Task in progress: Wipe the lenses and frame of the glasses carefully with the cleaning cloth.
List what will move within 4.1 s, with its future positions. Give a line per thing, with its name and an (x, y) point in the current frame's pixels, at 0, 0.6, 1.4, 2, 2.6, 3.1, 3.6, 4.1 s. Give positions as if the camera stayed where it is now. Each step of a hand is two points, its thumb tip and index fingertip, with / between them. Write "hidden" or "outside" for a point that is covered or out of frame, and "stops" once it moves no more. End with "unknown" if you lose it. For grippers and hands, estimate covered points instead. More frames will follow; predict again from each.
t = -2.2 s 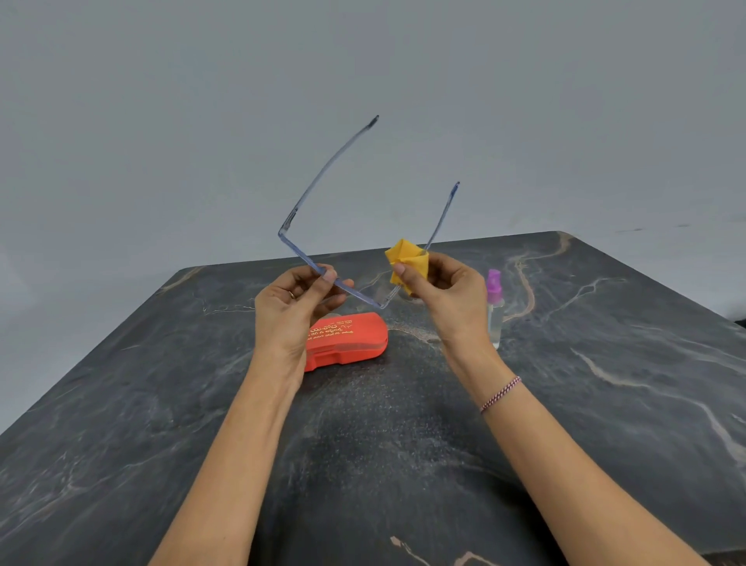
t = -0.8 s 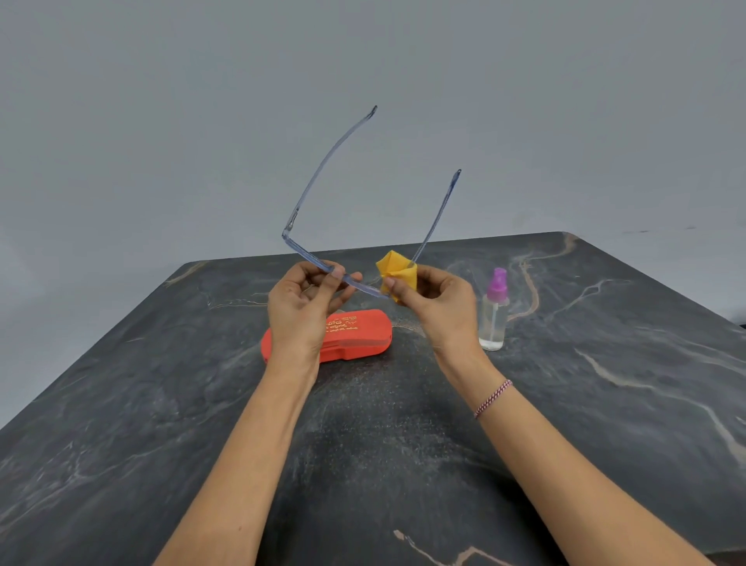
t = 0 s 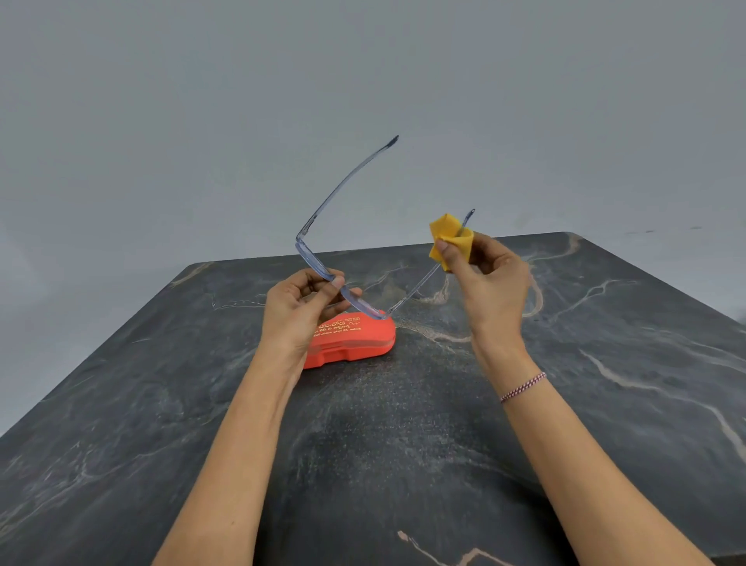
blue-framed eyeglasses: (339, 287) (346, 294) (350, 286) (366, 282) (366, 285) (372, 283) (373, 271) (377, 281)
yellow cleaning cloth: (451, 239) (471, 233) (490, 216) (355, 247) (358, 257) (380, 241) (362, 254) (453, 201)
left hand: (342, 279)/(343, 275) (346, 290)/(349, 266) (320, 265)/(324, 260) (372, 287)/(346, 264) (373, 289)/(363, 260) (383, 296)/(363, 260) (374, 295)/(364, 270) (389, 298)/(371, 266)
right hand: (440, 240)/(447, 231) (460, 228)/(471, 222) (473, 222)/(491, 209) (357, 253)/(358, 232) (352, 261)/(355, 248) (369, 239)/(373, 229) (346, 264)/(357, 254) (440, 207)/(446, 199)

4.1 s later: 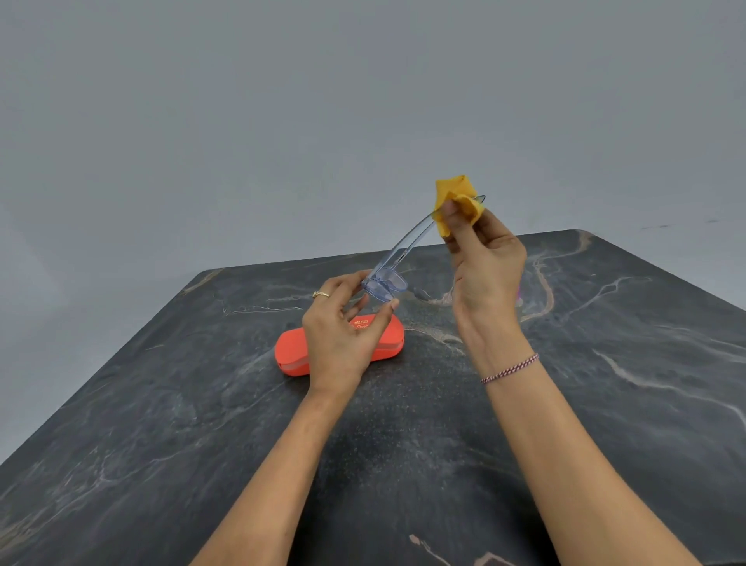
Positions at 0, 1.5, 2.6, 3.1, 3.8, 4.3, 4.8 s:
blue-framed eyeglasses: (384, 284) (393, 248) (365, 282) (366, 283) (372, 285) (370, 281) (363, 281)
yellow cleaning cloth: (457, 202) (360, 261) (354, 260) (362, 262) (370, 260) (463, 210) (371, 262)
left hand: (396, 300)/(377, 269) (368, 293)/(352, 249) (372, 288)/(349, 245) (375, 291)/(356, 260) (383, 294)/(363, 263) (378, 296)/(361, 264) (374, 293)/(356, 255)
right hand: (444, 208)/(451, 200) (352, 276)/(359, 267) (373, 262)/(369, 251) (363, 269)/(363, 262) (362, 268)/(365, 256) (449, 216)/(455, 198) (362, 270)/(365, 252)

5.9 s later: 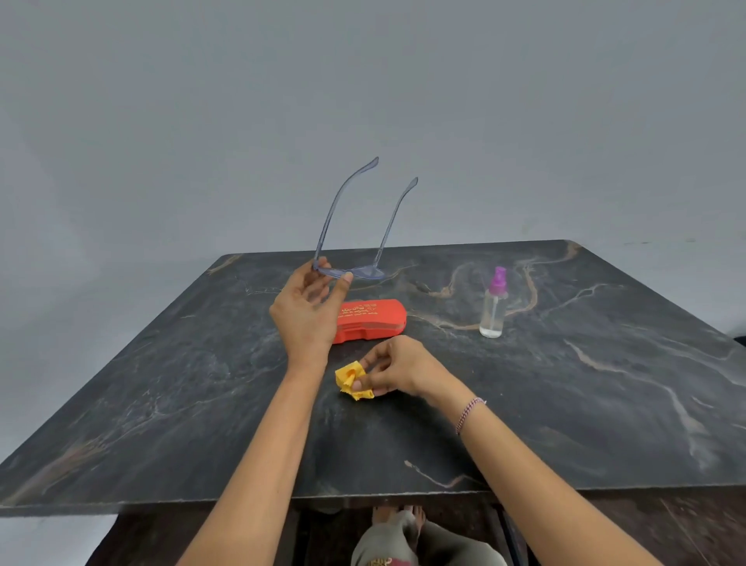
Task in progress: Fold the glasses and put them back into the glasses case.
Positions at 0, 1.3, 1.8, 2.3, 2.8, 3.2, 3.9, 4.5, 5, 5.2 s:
blue-framed eyeglasses: (351, 272) (397, 326) (417, 333) (455, 344) (495, 358) (513, 370) (447, 352) stops
red-orange glasses case: (362, 320) (362, 320) (362, 320) (362, 320) (362, 320) (362, 320) (362, 320) (350, 320) (346, 323) (343, 317)
left hand: (347, 275)/(322, 261) (346, 297)/(346, 291) (357, 308)/(364, 295) (384, 322)/(376, 317) (413, 345)/(417, 339) (436, 357)/(433, 354) (387, 305)/(383, 299) (352, 333)/(334, 300) (339, 346)/(311, 286) (340, 348)/(294, 274)
right hand: (352, 389)/(357, 375) (446, 295)/(448, 289) (453, 295)/(456, 291) (478, 308)/(473, 301) (515, 338)/(511, 333) (526, 353)/(529, 353) (511, 288)/(508, 287) (361, 331)/(370, 302) (356, 301)/(367, 298) (357, 281)/(378, 298)

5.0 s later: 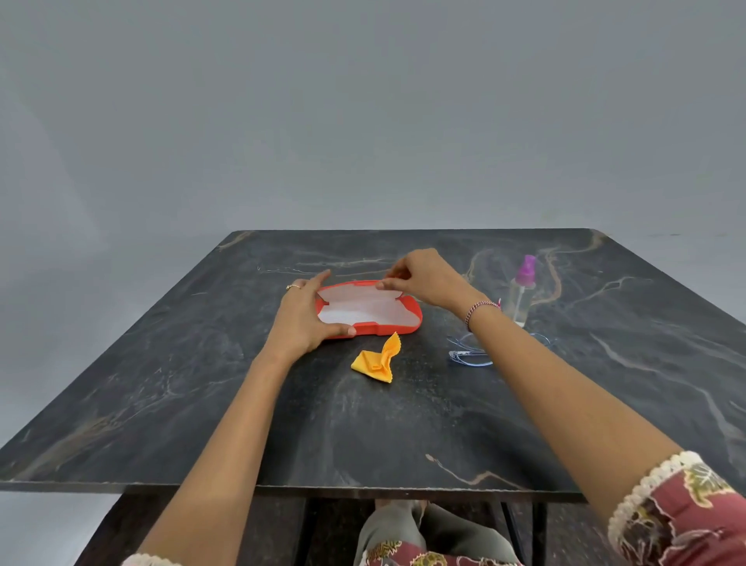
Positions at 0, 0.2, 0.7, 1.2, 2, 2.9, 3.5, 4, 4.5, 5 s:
yellow cleaning cloth: (378, 361) (378, 361) (378, 361) (378, 361) (374, 366) (387, 307) (366, 251) (359, 257) (359, 286) (362, 310)
red-orange glasses case: (368, 309) (365, 302) (354, 301) (357, 298) (361, 294) stops
left hand: (357, 331)/(328, 268) (358, 333)/(312, 255) (356, 327)/(314, 259) (353, 326)/(315, 258) (327, 290)/(312, 274) (379, 278)/(379, 293) (321, 258)/(319, 230) (335, 261)/(325, 255) (332, 290)/(316, 277) (328, 315)/(310, 303)
right hand: (375, 285)/(386, 282) (377, 265)/(399, 284) (375, 257)/(375, 248) (373, 333)/(369, 325) (374, 368)/(373, 353) (389, 273)/(383, 280) (414, 247)/(410, 222) (401, 243)/(388, 235) (392, 288)/(390, 282) (396, 311)/(392, 298)

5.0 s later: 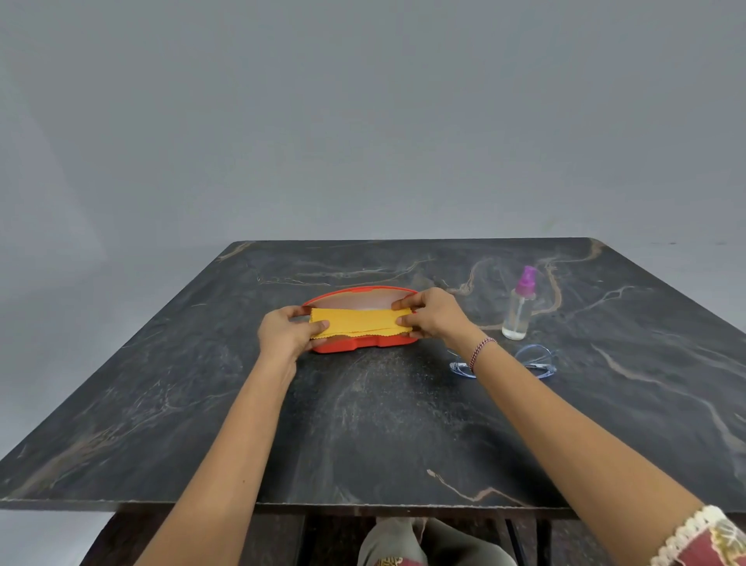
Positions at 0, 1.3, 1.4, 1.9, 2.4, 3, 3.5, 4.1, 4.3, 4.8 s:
blue-framed eyeglasses: (522, 363) (522, 363) (522, 363) (522, 363) (522, 363) (522, 363) (520, 367) (502, 331) (484, 326) (447, 323)
yellow cleaning cloth: (361, 322) (359, 327) (360, 328) (372, 339) (384, 351) stops
red-orange glasses case: (362, 317) (359, 318) (360, 319) (372, 329) (373, 339) (405, 349) stops
left hand: (327, 327)/(309, 314) (323, 325)/(318, 311) (328, 331)/(319, 315) (336, 335)/(316, 315) (329, 326)/(324, 327) (455, 332)/(457, 332) (472, 340)/(472, 332) (445, 321)/(447, 321) (436, 319)/(433, 314) (381, 315)/(375, 284)
right hand: (396, 322)/(392, 309) (415, 316)/(402, 308) (420, 319)/(404, 311) (430, 327)/(416, 311) (419, 329)/(412, 324) (494, 321)/(494, 321) (530, 345)/(524, 336) (507, 320)/(508, 319) (474, 312)/(471, 307) (448, 310)/(448, 307)

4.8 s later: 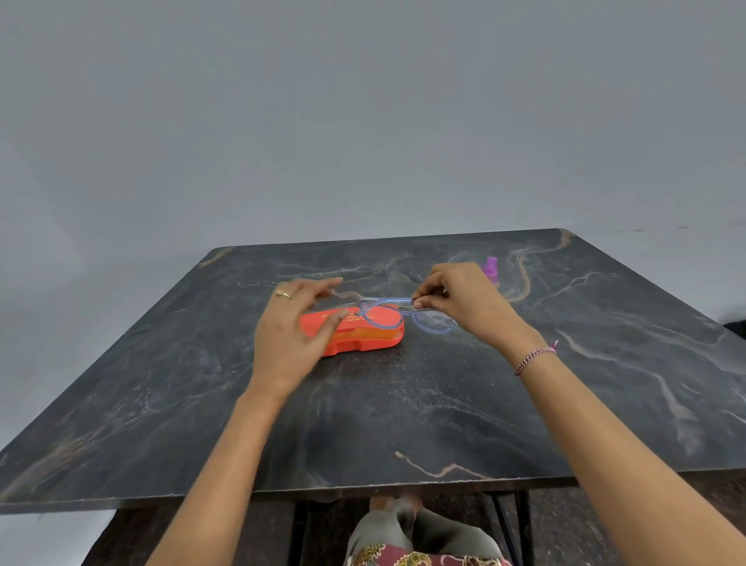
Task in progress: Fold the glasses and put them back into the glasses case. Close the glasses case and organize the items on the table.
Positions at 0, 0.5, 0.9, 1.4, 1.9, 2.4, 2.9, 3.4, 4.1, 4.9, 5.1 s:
blue-framed eyeglasses: (408, 313) (395, 311) (360, 324) (356, 332) (353, 340) (359, 340) (359, 340) hidden hidden hidden hidden
red-orange glasses case: (351, 329) (339, 330) (338, 329) (334, 325) (332, 325) (337, 325) (346, 326) (355, 326) (357, 329) (360, 334) (360, 335)
left hand: (348, 309)/(341, 279) (321, 340)/(317, 305) (313, 310)/(316, 305) (313, 303)/(315, 307) (318, 302)/(319, 304) (319, 302)/(320, 302) (327, 319)/(326, 303) (335, 340)/(336, 310) (336, 351)/(339, 309) stops
right hand: (414, 301)/(415, 299) (402, 298)/(403, 295) (375, 312)/(376, 308) (369, 330)/(365, 321) (365, 333)/(362, 329) (392, 286)/(390, 279) (402, 314)/(404, 306) (398, 335)/(397, 304) (399, 348)/(400, 305) stops

